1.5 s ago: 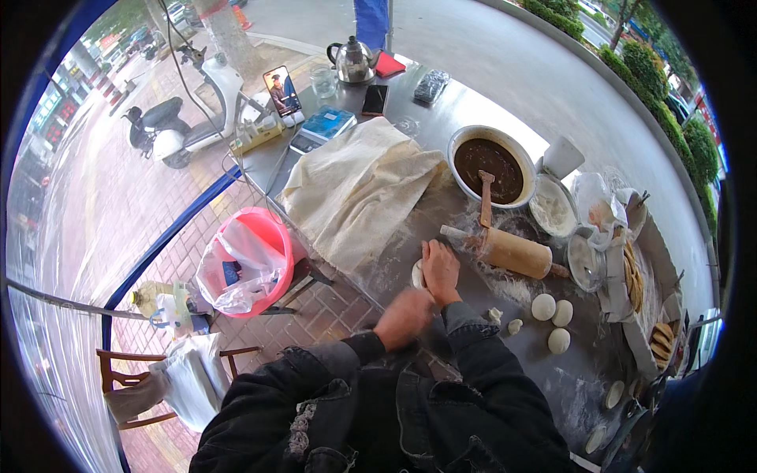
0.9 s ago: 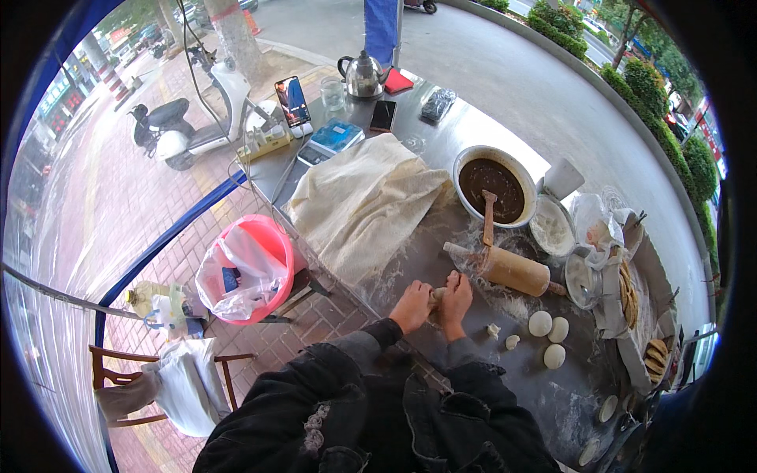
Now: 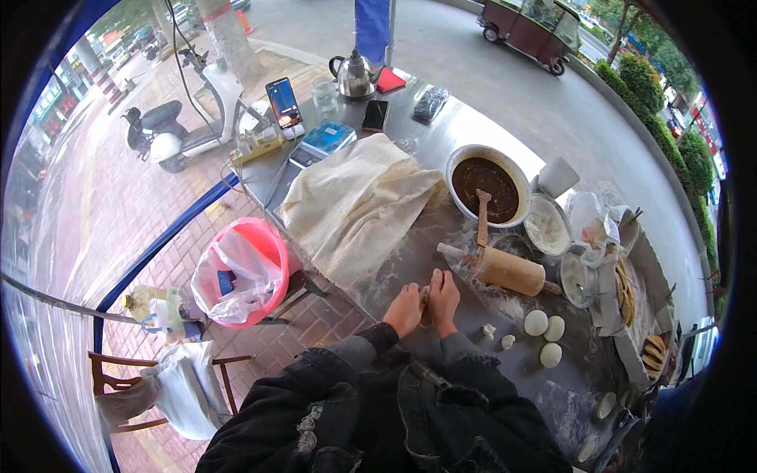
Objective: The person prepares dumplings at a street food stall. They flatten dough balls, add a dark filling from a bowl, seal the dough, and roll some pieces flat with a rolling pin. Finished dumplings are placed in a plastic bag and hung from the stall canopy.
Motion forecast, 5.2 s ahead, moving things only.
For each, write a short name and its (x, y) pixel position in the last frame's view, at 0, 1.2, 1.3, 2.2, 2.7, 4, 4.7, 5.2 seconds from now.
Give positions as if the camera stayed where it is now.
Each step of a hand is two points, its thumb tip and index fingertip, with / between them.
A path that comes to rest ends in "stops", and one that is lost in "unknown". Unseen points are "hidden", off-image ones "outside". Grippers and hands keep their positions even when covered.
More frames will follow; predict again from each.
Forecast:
dough piece for a filled bun: (425, 298) (425, 296) (423, 290) (425, 291) (431, 295) (423, 299) (439, 309) (438, 309)
left hand: (420, 305)/(419, 294) (420, 307)/(418, 292) (418, 303)/(416, 288) (422, 302)/(420, 289) (426, 300)/(425, 288) (419, 300)/(417, 291) (432, 324)/(439, 302) (427, 337)/(429, 297)
right hand: (437, 272)/(435, 283) (434, 275)/(436, 288) (440, 261)/(439, 273) (443, 266)/(442, 276) (442, 274)/(438, 281) (438, 276)/(438, 281) (449, 285)/(450, 295) (442, 281)/(446, 285)

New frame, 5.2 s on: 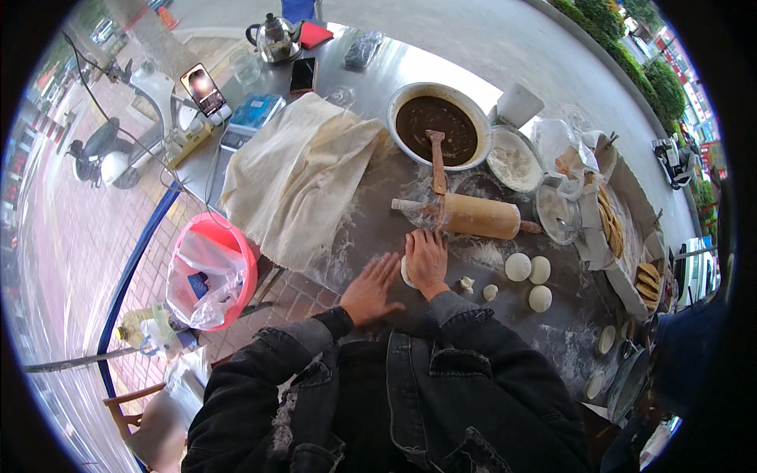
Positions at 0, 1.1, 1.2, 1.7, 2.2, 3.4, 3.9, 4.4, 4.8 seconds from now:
dough piece for a filled bun: (407, 271) (401, 282) (402, 282) (387, 275) (387, 275) (405, 257) (425, 252) (421, 240) (400, 195)
small dough scrap: (466, 285) (466, 285) (466, 285) (466, 285) (463, 281) (478, 275) stops
wooden filling spatula: (438, 161) (438, 161) (438, 161) (438, 161) (438, 161) (438, 161) (438, 161) (438, 161) (445, 146)
left hand: (403, 300)/(396, 258) (407, 253)/(405, 224) (409, 253)/(404, 224) (419, 253)/(412, 229) (457, 287)/(461, 276) (398, 268)/(394, 248) (408, 260)/(408, 245) (422, 257)/(428, 242) (404, 202)/(413, 195)
right hand: (407, 238)/(413, 241) (454, 286)/(486, 255) (454, 290)/(485, 257) (477, 279)/(489, 254) (491, 301)/(493, 284) (418, 265)/(416, 253) (429, 254)/(434, 240) (425, 244)/(427, 229) (445, 172)/(457, 162)

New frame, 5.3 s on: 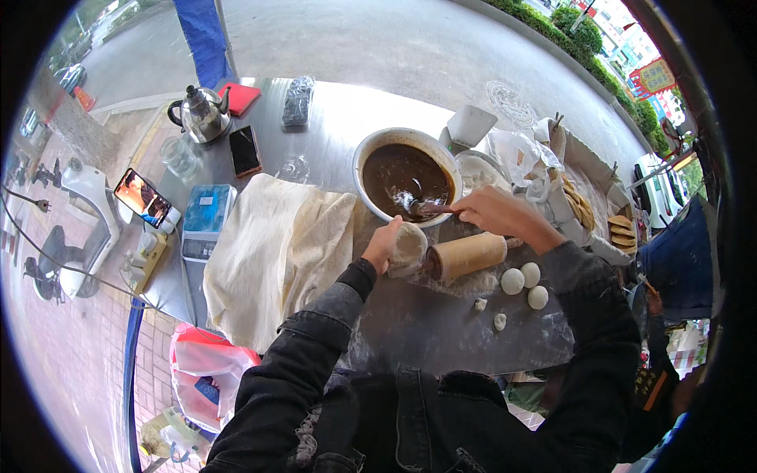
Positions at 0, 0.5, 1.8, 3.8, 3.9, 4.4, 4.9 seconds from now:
dough piece for a filled bun: (406, 247) (405, 247) (399, 258) (372, 238) (377, 239) (392, 273) (448, 332)
wooden filling spatula: (441, 209) (433, 172) (427, 215) (434, 228) stops
left hand: (398, 216)/(411, 227) (395, 218)/(403, 229) (393, 234)/(407, 241) (332, 218)/(372, 217) (335, 218)/(377, 218) (352, 253)/(382, 245) (416, 309)/(441, 307)
right hand: (464, 217)/(455, 212) (448, 187)/(448, 184) (438, 241)/(439, 220) (439, 210)/(419, 193) (428, 231)/(410, 205) (415, 327)/(416, 292) (494, 331)/(493, 318)

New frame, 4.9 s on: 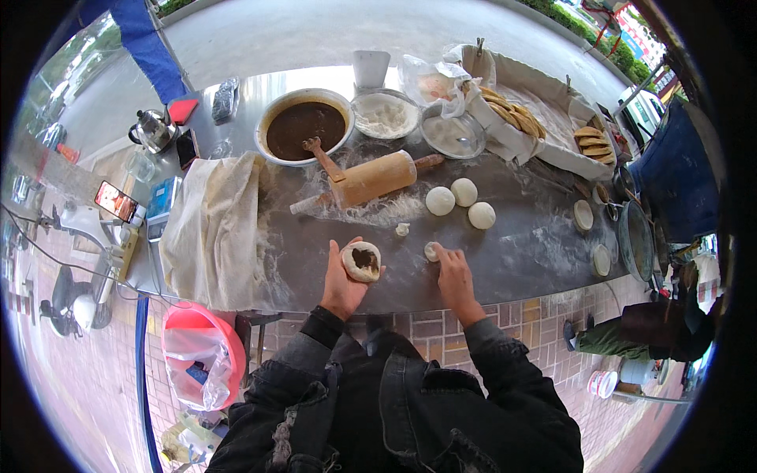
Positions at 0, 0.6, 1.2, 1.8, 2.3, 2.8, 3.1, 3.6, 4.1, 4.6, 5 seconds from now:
dough piece for a filled bun: (362, 260) (362, 260) (354, 251) (343, 255) (338, 257) (342, 268) (330, 287) (326, 274) (321, 261) (321, 272) (309, 262)
small dough scrap: (402, 229) (402, 229) hidden hidden (339, 253) hidden hidden hidden hidden hidden hidden
small dough scrap: (433, 251) (366, 261) hidden hidden hidden hidden hidden hidden hidden hidden hidden
left hand: (331, 244)/(360, 240) (335, 244)/(365, 236) (316, 239)/(352, 229) (303, 245)/(338, 231) (302, 247)/(334, 231) (339, 260)/(347, 251) (334, 281)/(339, 266) (318, 270)/(331, 251) (294, 261)/(312, 241) (293, 269)/(318, 257) (286, 270)/(299, 248)
right hand: (441, 263)/(436, 249) (372, 259)/(371, 254) (372, 250)/(366, 243) (396, 234)/(395, 231) (341, 255)/(344, 246) (347, 297)/(338, 229) (326, 308)/(308, 273) (301, 278)/(302, 250) (302, 273)/(303, 245) (295, 270)/(304, 264) (288, 266)/(289, 256)

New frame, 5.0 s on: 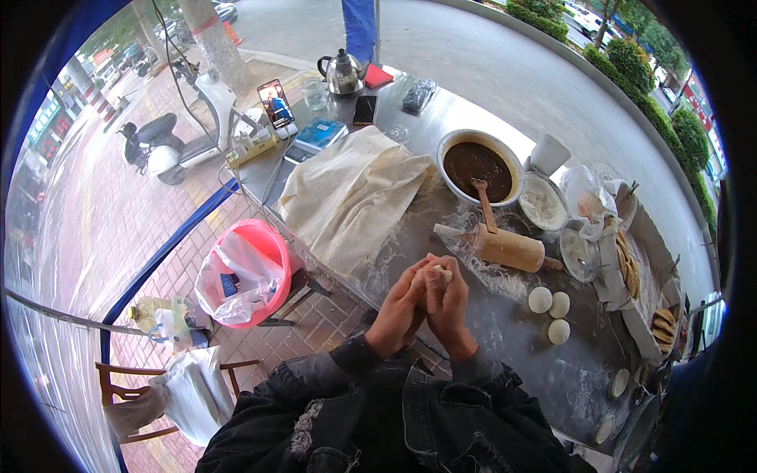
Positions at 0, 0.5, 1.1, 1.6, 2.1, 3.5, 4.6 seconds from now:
dough piece for a filled bun: (439, 279) (401, 288) (380, 282) (410, 320) (434, 319) (467, 298) hidden
left hand: (417, 272)/(434, 262) (395, 282)/(407, 265) (367, 275)/(388, 256) (390, 304)/(406, 282) (415, 306)/(435, 290) (455, 303)/(455, 283) (384, 291)/(389, 284)
right hand: (425, 271)/(428, 264) (385, 281)/(392, 266) (376, 288)/(382, 266) (392, 313)/(394, 292) (418, 307)/(422, 294) (459, 288)/(454, 282) (398, 283)/(414, 252)

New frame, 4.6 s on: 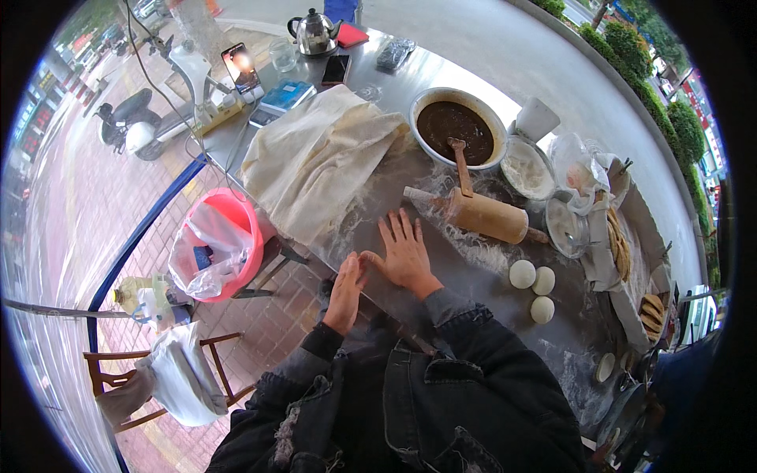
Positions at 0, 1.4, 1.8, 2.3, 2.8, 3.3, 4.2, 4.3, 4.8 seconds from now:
dough piece for a filled bun: hidden (491, 291) (523, 307) stops
cream cloth cover: (315, 157) (315, 157) (315, 157) (314, 141) (316, 158) stops
large dough ball: hidden hidden hidden (317, 215) (406, 237) (446, 233) (411, 256) stops
small dough scrap: hidden hidden hidden hidden hidden hidden (449, 274) (452, 274) (468, 277)
left hand: (351, 261)/(357, 252) (423, 267)/(428, 267) (335, 220)/(326, 189) (298, 183)/(299, 168) (393, 317)/(409, 283) (434, 297)/(445, 262) (425, 259)/(420, 244) (424, 263)/(422, 234) (410, 261)/(415, 249)
right hand: (366, 251)/(385, 218) (479, 299)/(490, 288) (480, 276)/(498, 264) (332, 225)/(329, 212) (424, 246)/(423, 234) (466, 250)/(471, 236) (439, 279)/(445, 268) (448, 282)/(463, 264) (412, 260)/(412, 249)

